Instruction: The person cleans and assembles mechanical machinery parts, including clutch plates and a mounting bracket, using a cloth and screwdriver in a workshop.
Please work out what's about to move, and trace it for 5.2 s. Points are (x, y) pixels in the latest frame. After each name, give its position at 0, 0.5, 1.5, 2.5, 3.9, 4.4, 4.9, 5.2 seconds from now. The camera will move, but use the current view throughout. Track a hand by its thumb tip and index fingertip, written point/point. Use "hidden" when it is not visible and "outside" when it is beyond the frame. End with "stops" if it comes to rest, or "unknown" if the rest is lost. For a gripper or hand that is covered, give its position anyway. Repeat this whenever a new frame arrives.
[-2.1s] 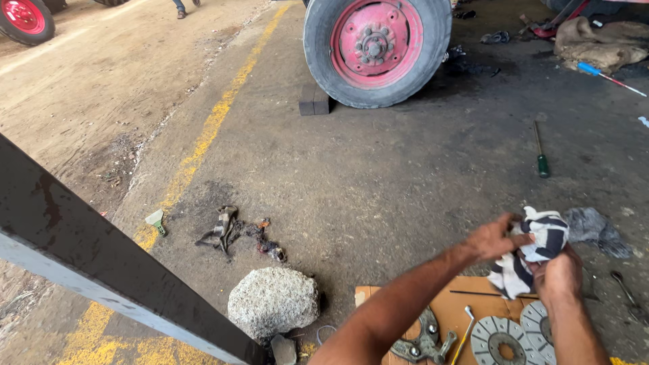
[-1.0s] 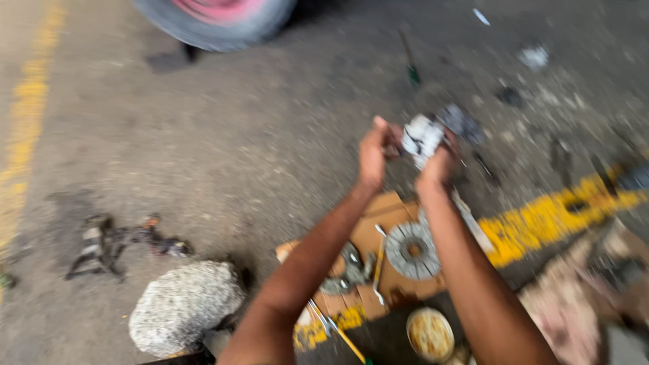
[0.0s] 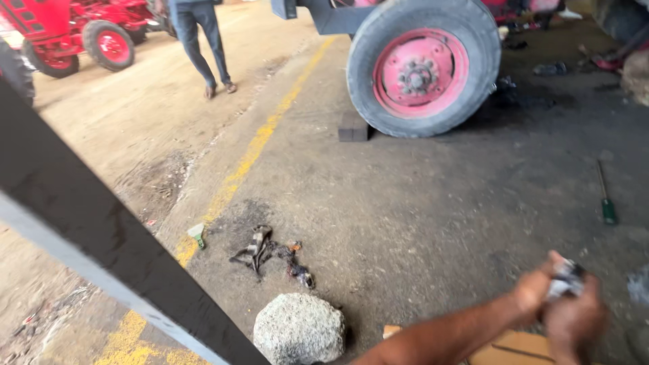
black and white striped cloth: (566, 280) (565, 301) (602, 303) outside outside outside outside outside
left hand: (575, 273)/(583, 286) (555, 276)/(554, 277) (536, 228)/(568, 236) (558, 253)/(567, 265) outside outside outside outside
right hand: (559, 288)/(574, 288) (583, 280)/(583, 278) (632, 299)/(638, 290) outside outside outside outside outside

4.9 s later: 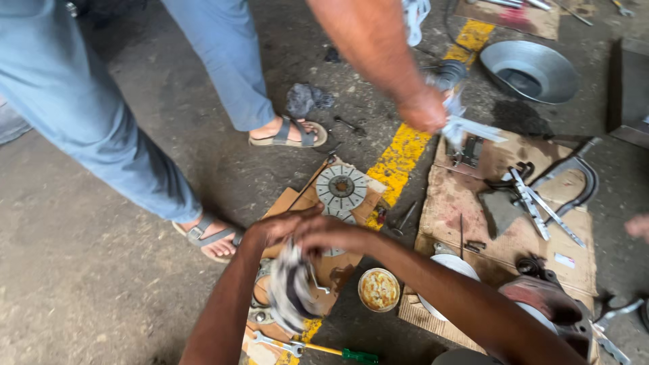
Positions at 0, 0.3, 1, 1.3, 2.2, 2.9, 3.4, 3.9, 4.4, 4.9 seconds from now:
black and white striped cloth: (291, 284) (290, 234) (331, 227) (322, 240) (337, 252) (360, 243) (362, 255) (355, 249) (359, 240) (334, 230)
left hand: (314, 209)/(321, 208) (310, 186)/(313, 195) (341, 197)/(337, 202) (322, 219)/(320, 217) (337, 229)/(338, 233) (361, 232)/(360, 222) (366, 242)/(367, 232) (349, 234)/(350, 231) (358, 223)/(355, 219) (332, 220)/(330, 215)
right hand: (302, 249)/(301, 253) (330, 203)/(326, 204) (325, 227)/(318, 229) (336, 237)/(328, 236) (461, 221)/(452, 215) (360, 219)/(343, 220) (367, 219)/(353, 223) (458, 212)/(452, 207) (353, 216)/(339, 217) (345, 234)/(321, 242)

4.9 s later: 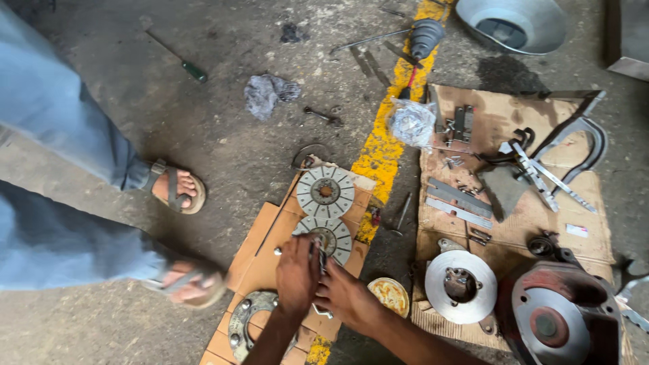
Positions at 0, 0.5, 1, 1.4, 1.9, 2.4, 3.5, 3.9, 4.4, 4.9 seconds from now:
black and white striped cloth: (320, 262) (354, 279) hidden hidden hidden hidden (347, 352) (340, 353) (313, 330) (326, 333)
dark metal linkage rod: (322, 116) (322, 116) (322, 116) (322, 116) (331, 116) (335, 123) (363, 325) (336, 330) (302, 297) (320, 300)
left hand: (317, 246)/(314, 239) (364, 274)/(361, 258) (292, 232)/(295, 215) (295, 240)/(294, 230) (298, 242)/(293, 230) (288, 260)/(291, 235) (345, 333)/(345, 304) (346, 332)/(323, 305) (313, 300)/(294, 278) (319, 300)/(311, 293)
right hand: (334, 260)/(309, 272) (356, 266)/(321, 269) (358, 259)/(348, 258) (367, 213)/(365, 217) (349, 148)/(343, 134) (353, 150)/(345, 137) (364, 328)/(356, 330) (349, 306)/(340, 311) (323, 344)/(323, 347) (340, 345)/(339, 343)

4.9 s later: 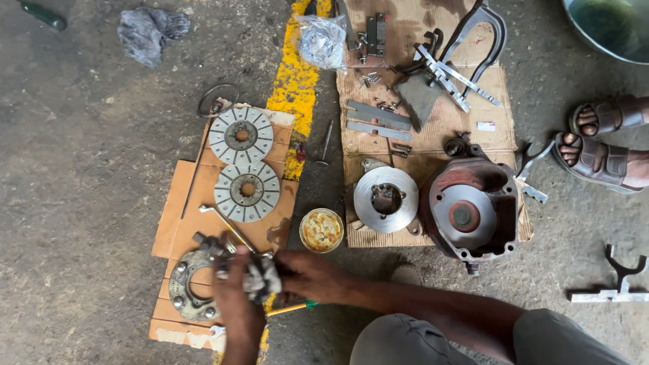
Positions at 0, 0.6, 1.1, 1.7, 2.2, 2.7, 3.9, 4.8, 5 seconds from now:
black and white striped cloth: (258, 276) (283, 287) (297, 278) (302, 280) (308, 290) hidden (401, 112) (411, 132) (411, 132)
dark metal linkage rod: (218, 250) (223, 261) (191, 290) (127, 336) (105, 355) hidden (278, 247) (203, 307) (192, 317)
shiny steel ring plate: (386, 199) (380, 196) (371, 203) (276, 197) (228, 204) (217, 214) stops
flat metal bracket plate: hidden hidden hidden (367, 187) (367, 187) (367, 187) (367, 187) (366, 200) (360, 203)
left hand: (242, 248)/(236, 242) (266, 255)/(260, 242) (266, 258)/(258, 247) (259, 267)/(254, 248) (253, 275)/(249, 257) (293, 222)/(293, 218) (287, 263)/(289, 265) (249, 263)/(272, 257) (244, 263)/(261, 259)
right hand: (272, 282)/(272, 281) (386, 189)/(390, 163) (372, 193)/(368, 170) (274, 176)/(254, 167) (215, 190)/(207, 181) (233, 193)/(218, 198) (405, 138)/(406, 117) (367, 200)/(369, 198) (362, 209)/(358, 212)

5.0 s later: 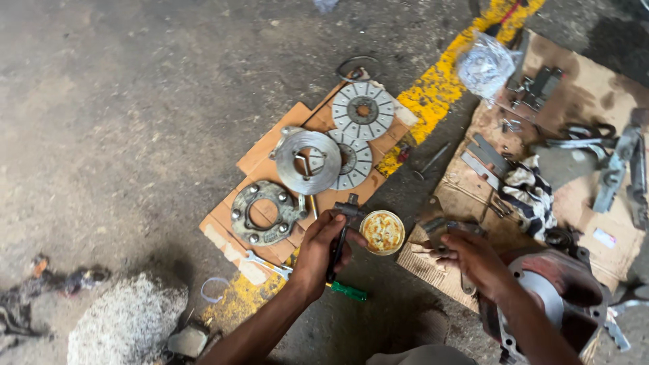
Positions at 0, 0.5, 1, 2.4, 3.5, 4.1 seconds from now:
dark metal linkage rod: (341, 233) (339, 214) (353, 242) (331, 256) (330, 225) (337, 251)
flat metal bracket plate: (446, 231) (404, 255) (378, 254) (328, 224) (344, 239) (330, 248)
left hand: (340, 214)/(350, 220) (354, 220)/(351, 215) (369, 237)/(365, 235) (308, 203)/(346, 210) (329, 215)/(340, 218) (323, 211)/(333, 215)
right hand: (446, 237)/(438, 237) (407, 236)/(408, 242) (432, 220)/(426, 223) (359, 243)/(361, 232) (351, 258)/(357, 251) (381, 220)/(383, 213)

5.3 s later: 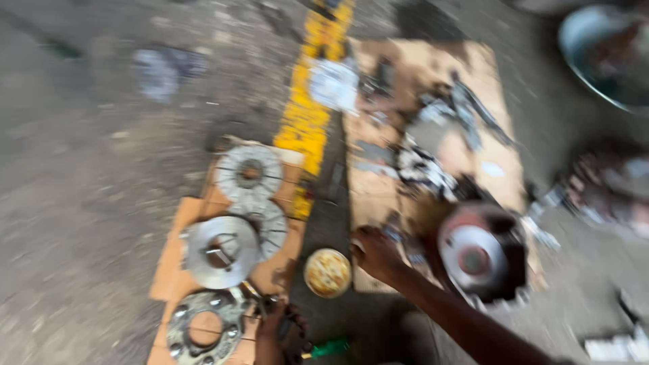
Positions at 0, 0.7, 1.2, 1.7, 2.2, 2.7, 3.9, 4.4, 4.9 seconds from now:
dark metal linkage rod: (274, 314) (282, 328) (276, 333) (270, 339) (259, 340) (249, 340) (252, 342) (253, 344) (250, 347)
flat metal bracket plate: (286, 326) (286, 342) (282, 349) (279, 339) (278, 337) (269, 342) (268, 339) (270, 341) (280, 344)
flat metal bracket plate: hidden hidden hidden hidden hidden (274, 334) (277, 327) (279, 328) (305, 315)
left hand: (279, 303)/(284, 304) (277, 307)/(278, 308) (273, 313)/(274, 314) (276, 315)/(280, 319) (245, 314)/(271, 309) (235, 327)/(252, 319) (254, 330)/(265, 315) (254, 333)/(266, 319) (256, 334)/(264, 328)
right hand: (353, 251)/(353, 241) (400, 244)/(399, 222) (453, 176)/(469, 181) (427, 179)/(438, 177) (361, 245)/(354, 247) outside/(277, 331) (293, 352)/(292, 323) (295, 358)/(293, 325) (306, 317)/(314, 322)

